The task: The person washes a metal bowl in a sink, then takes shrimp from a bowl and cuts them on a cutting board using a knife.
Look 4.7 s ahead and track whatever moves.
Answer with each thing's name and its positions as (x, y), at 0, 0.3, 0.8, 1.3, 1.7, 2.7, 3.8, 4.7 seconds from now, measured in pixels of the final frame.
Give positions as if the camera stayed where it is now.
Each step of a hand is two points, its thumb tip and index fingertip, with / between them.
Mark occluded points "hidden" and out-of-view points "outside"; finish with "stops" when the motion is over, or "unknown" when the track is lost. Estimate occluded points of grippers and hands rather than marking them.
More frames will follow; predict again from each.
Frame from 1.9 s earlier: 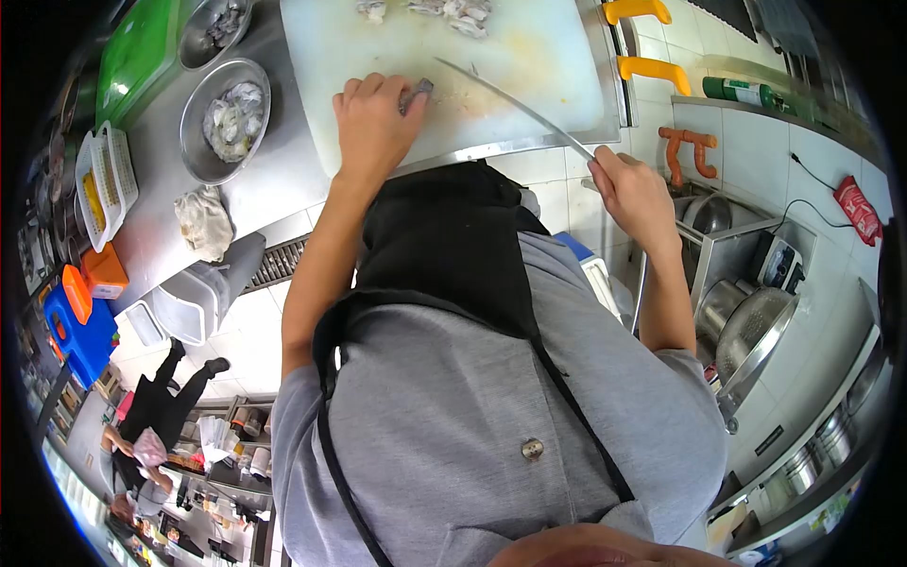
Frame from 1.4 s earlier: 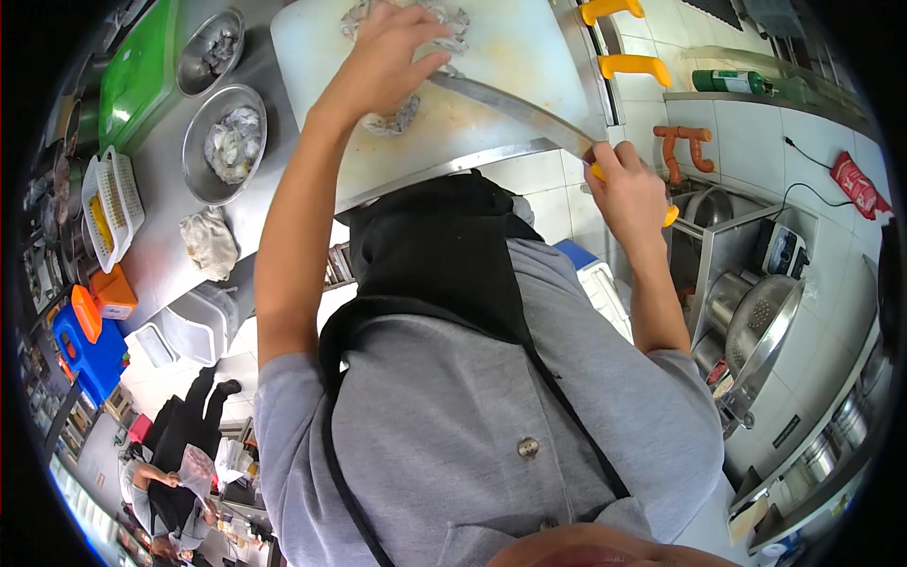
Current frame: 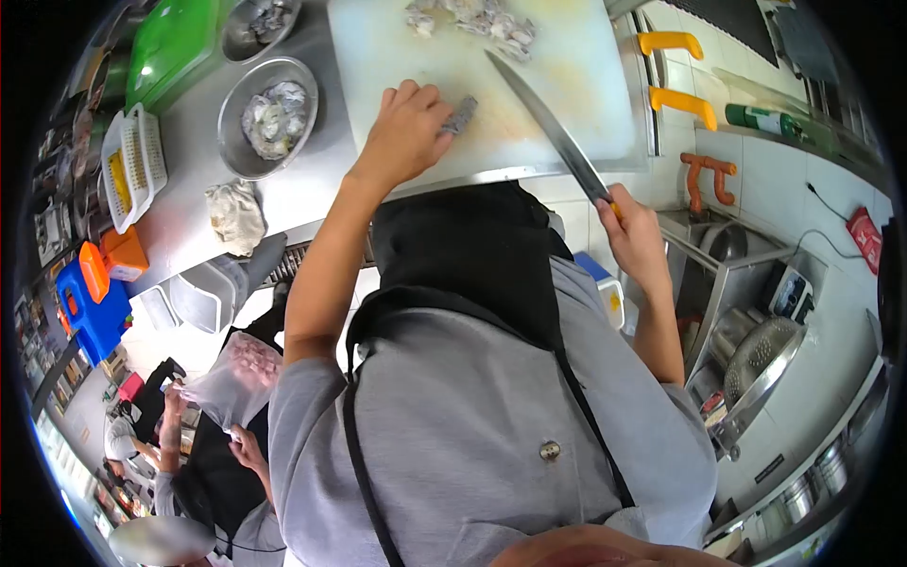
chef's knife with yellow handle: (574, 157) (553, 177) (527, 158) (592, 161) (598, 153) (561, 149) (553, 181) (547, 172)
raw grey shrimp: (452, 122) (454, 118) (450, 117) (476, 100) (460, 9) hidden hidden hidden
raw grey shrimp: hidden hidden hidden hidden hidden (441, 101) (434, 100) (414, 110)
left hand: (447, 137)/(450, 116) (453, 131)/(450, 113) (447, 131)/(441, 118) (473, 116)/(485, 103) (440, 32)/outside (435, 92)/(425, 74) (437, 88)/(432, 78) (304, 19)/(293, 15)
right hand: (600, 204)/(609, 207) (594, 221)/(603, 219) (571, 202)/(573, 189) (619, 211)/(630, 220) (622, 206)/(630, 217) (587, 202)/(599, 207) (579, 221)/(588, 215) (576, 217)/(589, 212)

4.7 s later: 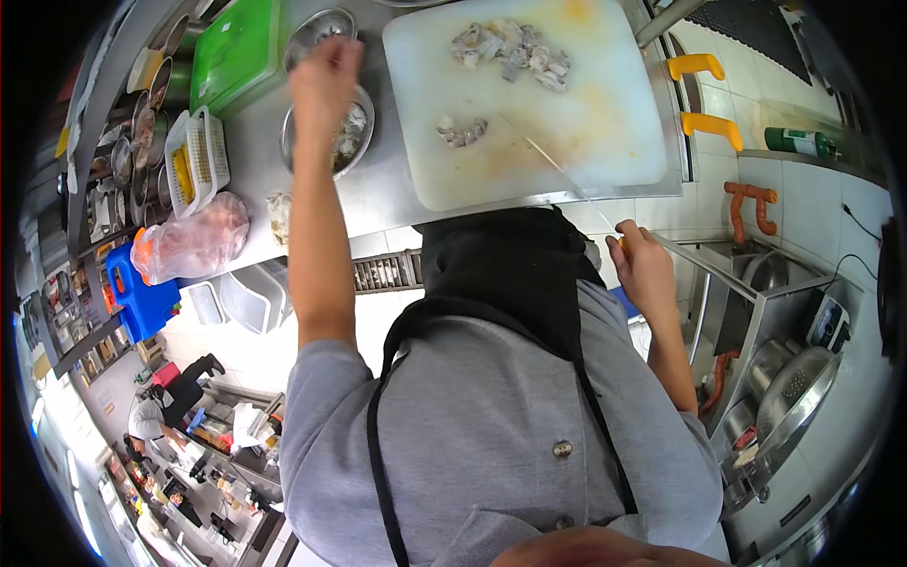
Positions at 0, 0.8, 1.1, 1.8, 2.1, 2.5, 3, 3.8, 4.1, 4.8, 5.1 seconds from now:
chef's knife with yellow handle: (584, 196) (571, 203) (539, 172) (614, 180) (619, 174) (609, 170) (605, 158) (590, 152) (577, 175) (569, 180) (598, 169)
raw grey shrimp: (462, 136) (476, 135) (477, 136) (509, 130) (473, 61) hidden hidden hidden hidden hidden hidden
raw grey shrimp: hidden hidden hidden hidden hidden hidden hidden (417, 86) (471, 126) (454, 129) (438, 125)
left hand: (362, 49)/(351, 44) (477, 147)/(475, 131) (474, 147)/(475, 133) (498, 143)/(506, 134) (482, 75)/(487, 67) (480, 103)/(490, 84) (425, 56)/(416, 38) (423, 103)/(420, 86) (470, 134)/(466, 121) (457, 127)/(454, 114) (492, 123)/(498, 104)
right hand: (610, 239)/(623, 234) (600, 238)/(612, 237) (577, 209)/(583, 205) (636, 227)/(646, 244) (637, 230)/(645, 247) (629, 223)/(636, 238) (626, 211)/(632, 225) (614, 199)/(632, 207) (601, 211)/(614, 212) (599, 211)/(608, 209) (624, 214)/(633, 228)

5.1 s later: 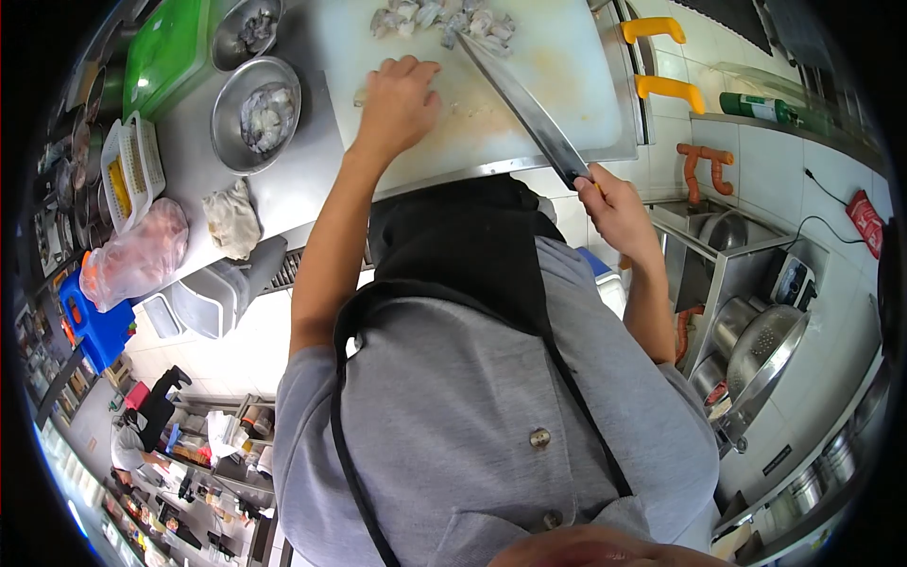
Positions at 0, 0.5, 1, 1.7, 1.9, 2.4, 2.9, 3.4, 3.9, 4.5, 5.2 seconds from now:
chef's knife with yellow handle: (547, 135) (543, 144) (544, 125) (539, 134) (542, 157) (521, 146) (579, 157) (590, 154) (578, 147) (569, 150) (579, 190)
raw grey shrimp: (363, 98) (363, 98) (363, 98) (446, 108) (444, 109) (446, 104) (478, 103) hidden hidden hidden hidden
raw grey shrimp: hidden hidden hidden hidden hidden hidden hidden hidden hidden (291, 118) (499, 109)
left hand: (429, 93)/(436, 73) (461, 69)/(485, 44) (254, 26)/(253, 12) (447, 115)/(439, 98) (444, 119)/(440, 101) (440, 116)/(433, 102) (460, 110)/(474, 94) (361, 32)/(350, 7) (240, 122)/(224, 104) (287, 133)/(283, 115) (495, 123)/(497, 108)
right hand: (577, 181)/(587, 195) (570, 183)/(556, 186) (566, 168)/(558, 174) (567, 177)/(575, 187) (577, 195)/(588, 196) (562, 182)/(570, 179) (607, 205)/(617, 218) (608, 203)/(614, 216) (591, 195)/(598, 210) (583, 199)/(591, 214) (597, 231)/(608, 243)

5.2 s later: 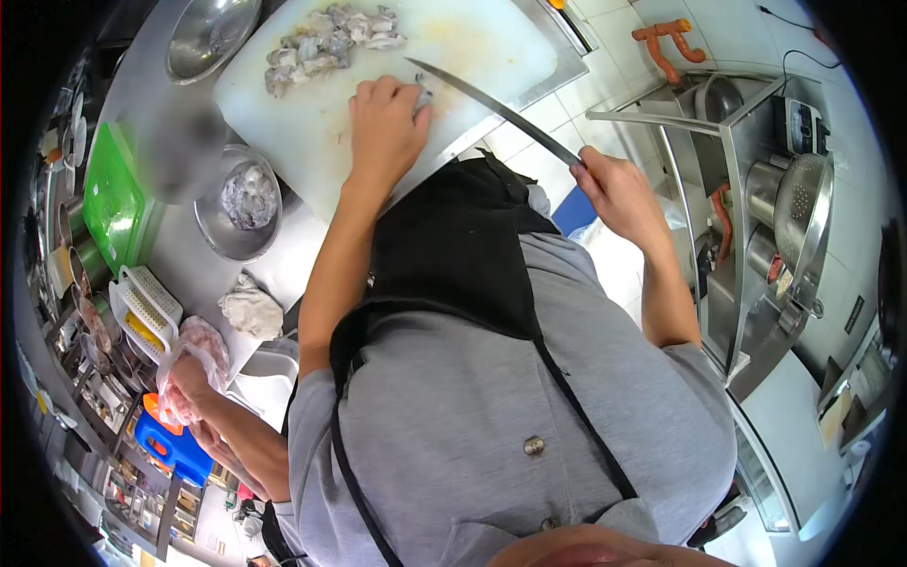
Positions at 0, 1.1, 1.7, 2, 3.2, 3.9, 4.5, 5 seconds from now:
chef's knife with yellow handle: (539, 135) (526, 156) (507, 140) (518, 134) (539, 151) (540, 113) (497, 83) (505, 103)
raw grey shrimp: (422, 96) hidden (389, 117) (398, 118) (394, 108) (365, 47) hidden hidden
left hand: (425, 112)/(419, 97) (446, 84)/(440, 71) (198, 146)/(189, 135) (381, 130)/(386, 108) (387, 120)/(382, 100) (364, 49)/(355, 36) (249, 212)/(237, 200) (246, 191)/(227, 186)
right hand: (576, 168)/(593, 173) (565, 193)/(572, 186) (552, 174)/(568, 175) (559, 171)/(578, 176) (583, 192)/(595, 195) (585, 160)/(599, 175) (546, 116)/(562, 116) (548, 140)/(564, 143)

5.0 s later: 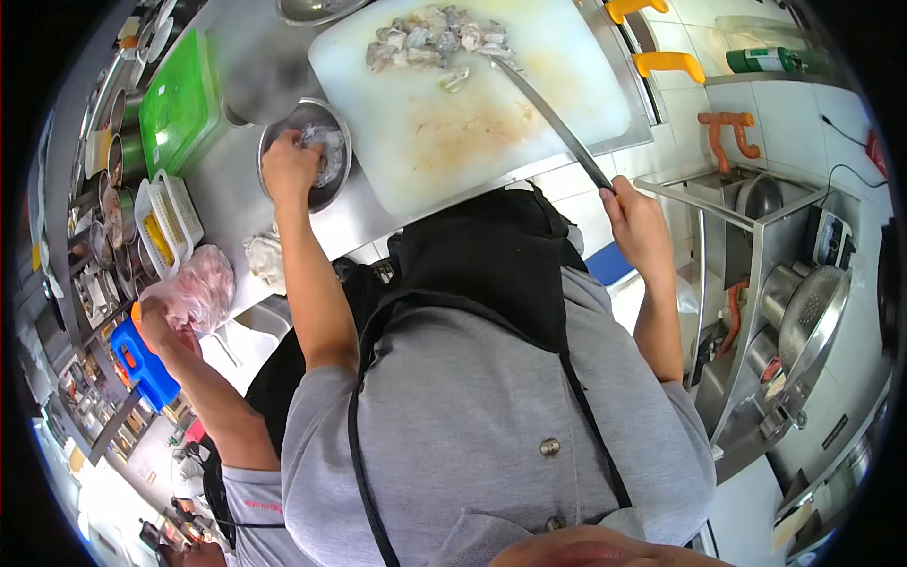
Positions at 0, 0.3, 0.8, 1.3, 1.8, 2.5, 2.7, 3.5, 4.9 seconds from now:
chef's knife with yellow handle: (577, 147) (589, 148) (598, 176) (575, 217) (565, 209) (605, 176) (603, 165) (605, 167) (631, 175)
raw grey shrimp: hidden (275, 144) (493, 132) (501, 135) (493, 131) (463, 137) (453, 140) (521, 111) hidden
left hand: (314, 145)/(296, 134) (284, 141)/(273, 131) (484, 129)/(486, 110) (498, 138)/(493, 127) (490, 136)/(487, 124) (507, 122)/(502, 116) (391, 71)/(388, 65) (511, 127)/(501, 110) (532, 120)/(547, 113)
right hand: (605, 191)/(618, 198) (612, 194)/(625, 201) (615, 218)/(627, 227) (595, 256)/(606, 262) (586, 251)/(594, 251) (623, 227)/(629, 238) (622, 218)/(627, 234) (620, 212)/(632, 226) (640, 223)/(641, 241)

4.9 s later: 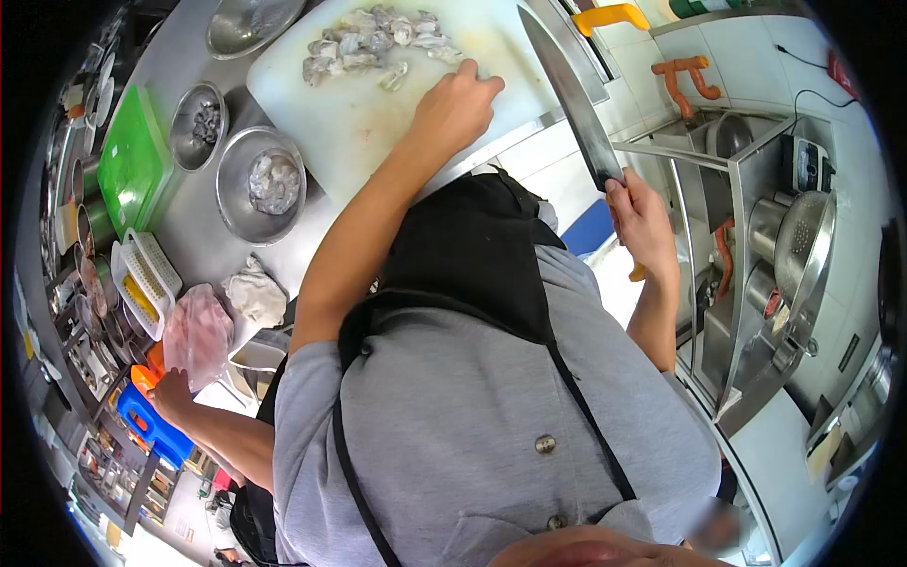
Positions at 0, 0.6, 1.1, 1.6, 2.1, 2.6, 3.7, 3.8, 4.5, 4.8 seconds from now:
chef's knife with yellow handle: (591, 136) (576, 121) (565, 122) (554, 157) (534, 164) (550, 174) (576, 143) (569, 140) (540, 157) (526, 183)
raw grey shrimp: hidden hidden (227, 165) (448, 117) (457, 119) (433, 114) (418, 126) (417, 127) (419, 131) (413, 136)
left hand: (479, 101)/(493, 91) (257, 168)/(247, 152) (247, 159)/(226, 159) (441, 111)/(431, 99) (456, 124)/(456, 113) (415, 95)/(416, 88) (433, 97)/(425, 96) (368, 84)/(359, 82) (419, 149)/(414, 130) (417, 150)/(407, 139)
right hand: (610, 183)/(615, 201) (595, 168)/(603, 187) (586, 165)/(598, 179) (581, 193)/(596, 201) (568, 201)/(579, 198) (587, 214)/(597, 212) (605, 184)/(619, 194) (603, 185)/(617, 195) (576, 193)/(591, 200) (569, 211)/(582, 211)

